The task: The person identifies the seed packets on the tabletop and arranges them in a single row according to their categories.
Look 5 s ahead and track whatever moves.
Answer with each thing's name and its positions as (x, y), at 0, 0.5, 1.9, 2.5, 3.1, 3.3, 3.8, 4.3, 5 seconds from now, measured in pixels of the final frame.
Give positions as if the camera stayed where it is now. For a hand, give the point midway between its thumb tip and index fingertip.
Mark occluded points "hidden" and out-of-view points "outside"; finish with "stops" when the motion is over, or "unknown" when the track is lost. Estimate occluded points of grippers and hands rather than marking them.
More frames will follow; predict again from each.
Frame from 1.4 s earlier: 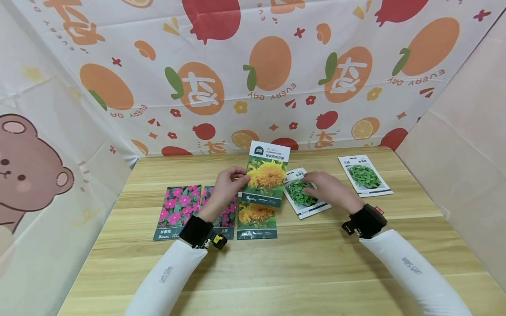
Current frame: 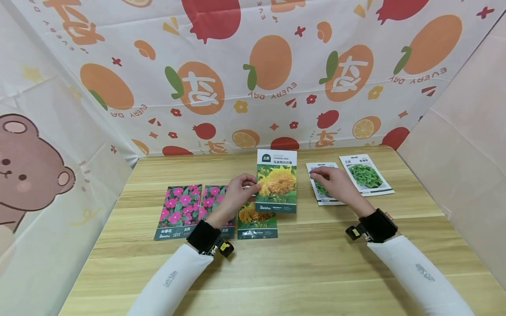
sunflower seed packet: (277, 181) (282, 183) (297, 204) (295, 207) stops
left hand: (257, 186) (261, 189) (241, 184) (238, 185) (238, 187) (235, 186) (229, 183) (231, 184) (233, 185)
right hand: (311, 175) (300, 173) (311, 193) (308, 195) (309, 197) (312, 195) (357, 167) (354, 178) (334, 183)

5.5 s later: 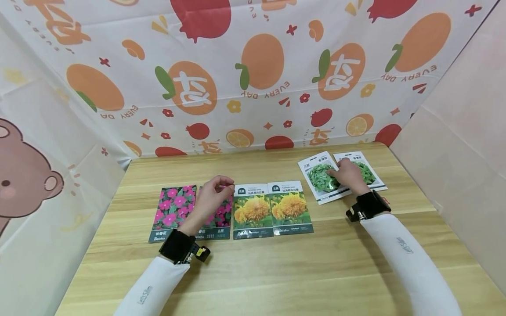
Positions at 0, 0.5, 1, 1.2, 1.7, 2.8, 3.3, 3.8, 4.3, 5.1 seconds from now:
white mint seed packet: (323, 177) (328, 182) (328, 193) (328, 198) (327, 201) stops
left hand: (229, 186) (230, 186) (229, 187) (230, 187) (229, 188) (233, 186) (247, 191) (299, 211) (311, 215) (307, 217)
right hand: (333, 174) (341, 173) (341, 186) (340, 190) (341, 199) (354, 183) (372, 172) (367, 171) stops

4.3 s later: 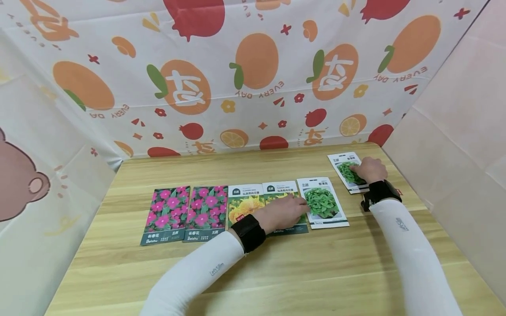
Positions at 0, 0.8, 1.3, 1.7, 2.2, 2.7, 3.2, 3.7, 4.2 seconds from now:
white mint seed packet: (353, 172) (352, 171) (353, 174) (360, 178) (360, 194) (357, 196) stops
right hand: (359, 172) (360, 171) (370, 167) (377, 170) (377, 187) (374, 194) (372, 195) (361, 180) (352, 173)

